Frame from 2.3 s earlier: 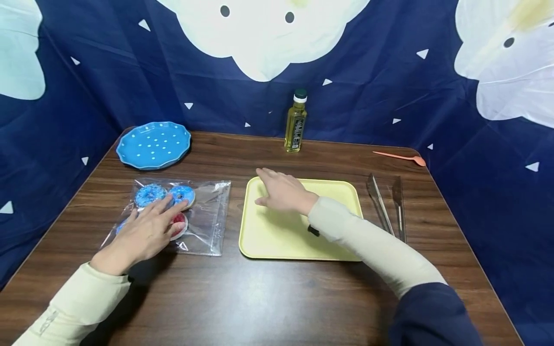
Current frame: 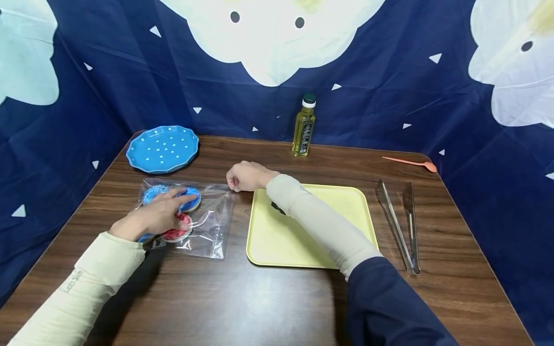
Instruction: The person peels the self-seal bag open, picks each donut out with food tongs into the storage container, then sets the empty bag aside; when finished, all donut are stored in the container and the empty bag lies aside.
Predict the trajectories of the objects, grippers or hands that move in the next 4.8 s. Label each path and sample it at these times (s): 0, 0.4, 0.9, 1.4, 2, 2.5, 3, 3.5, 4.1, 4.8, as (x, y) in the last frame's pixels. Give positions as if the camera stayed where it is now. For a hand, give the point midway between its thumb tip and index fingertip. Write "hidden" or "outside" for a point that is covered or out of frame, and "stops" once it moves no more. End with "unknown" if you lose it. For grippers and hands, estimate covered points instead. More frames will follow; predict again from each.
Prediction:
right hand: (228, 189) (236, 188) (226, 199) (232, 204) (224, 217) (229, 225) (217, 242) (226, 242) (232, 263) (326, 239)

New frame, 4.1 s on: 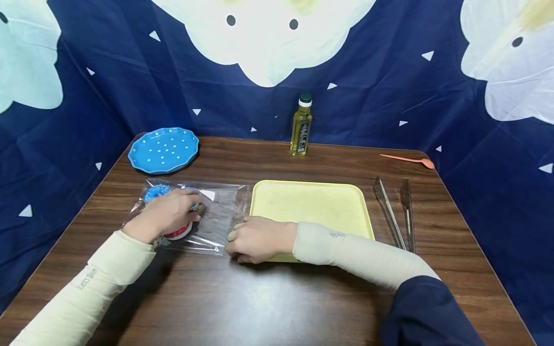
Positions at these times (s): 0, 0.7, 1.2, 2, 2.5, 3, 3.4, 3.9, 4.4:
metal food tongs: (399, 220) (399, 220) (399, 220) (399, 220) (402, 217) (406, 213) (394, 206) (362, 196) (338, 194)
left hand: (194, 209) (179, 208) (176, 209) (172, 205) (170, 199) (168, 199) stops
right hand: (231, 260) (324, 235) (388, 231) (400, 247) (408, 242) (417, 234) (403, 221) (373, 210) (352, 204)

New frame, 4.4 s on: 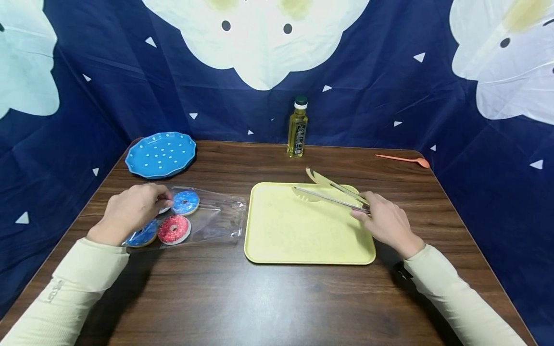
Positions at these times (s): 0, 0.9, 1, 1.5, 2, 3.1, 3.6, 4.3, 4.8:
metal food tongs: (335, 194) (305, 201) (300, 201) (278, 205) (260, 208) (220, 200) stops
right hand: (349, 204) (319, 206) (315, 206) (294, 208) (271, 210) (236, 203) (237, 201) (234, 201) (240, 202)

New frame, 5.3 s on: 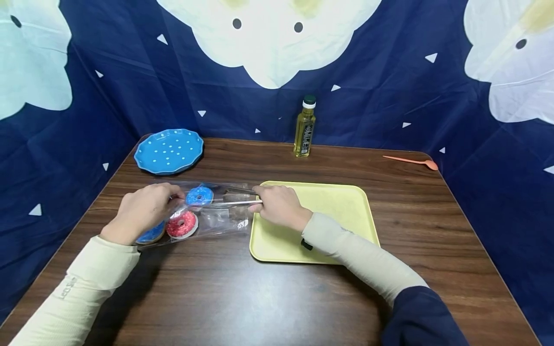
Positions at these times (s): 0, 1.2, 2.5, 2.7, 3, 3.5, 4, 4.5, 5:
metal food tongs: (231, 198) (273, 203) (318, 204) (321, 204) (325, 203) (326, 201) (317, 199) (298, 198) (276, 207)
blue frosted donut: (200, 197) (237, 200) (283, 197) (287, 197) (290, 195) stops
right hand: (243, 200) (286, 209) (331, 213) (334, 213) (337, 212) (338, 210) (329, 207) (311, 207) (290, 212)

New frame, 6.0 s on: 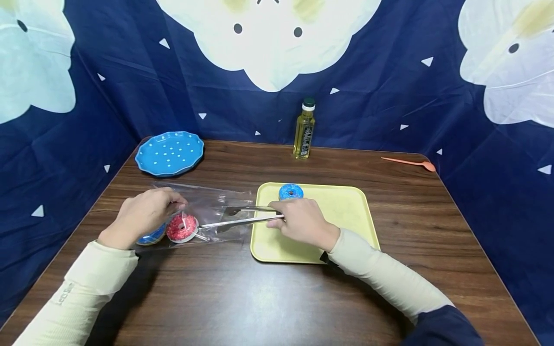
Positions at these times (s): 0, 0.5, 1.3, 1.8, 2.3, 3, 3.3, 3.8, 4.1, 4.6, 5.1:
metal food tongs: (246, 215) (239, 217) (225, 217) (240, 209) (251, 203) (273, 205) (283, 207) (303, 207) (313, 206) (332, 206) (349, 208)
red frosted donut: (182, 228) (182, 228) (181, 228) (198, 215) (210, 205) (232, 202) (240, 203) (260, 199) (270, 196) (289, 194) (306, 193)
right hand: (260, 217) (253, 220) (237, 213) (255, 212) (266, 208) (290, 210) (300, 213) (321, 216) (332, 216) (350, 220) (366, 223)

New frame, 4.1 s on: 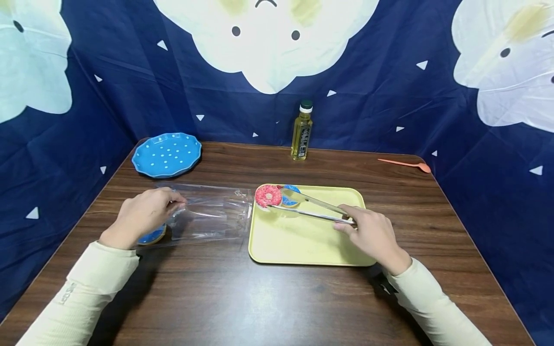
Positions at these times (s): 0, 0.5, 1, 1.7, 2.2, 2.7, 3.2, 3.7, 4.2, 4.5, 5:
metal food tongs: (311, 207) (330, 207) (346, 209) (362, 212) (367, 212) (368, 211) (353, 203) (327, 202) (297, 209) (283, 210) (260, 209)
red frosted donut: (268, 197) (287, 195) (304, 194) (322, 197) stops
right hand: (329, 217) (347, 221) (363, 224) (376, 226) (380, 228) (383, 225) (367, 217) (343, 214) (314, 216) (300, 217) (272, 211)

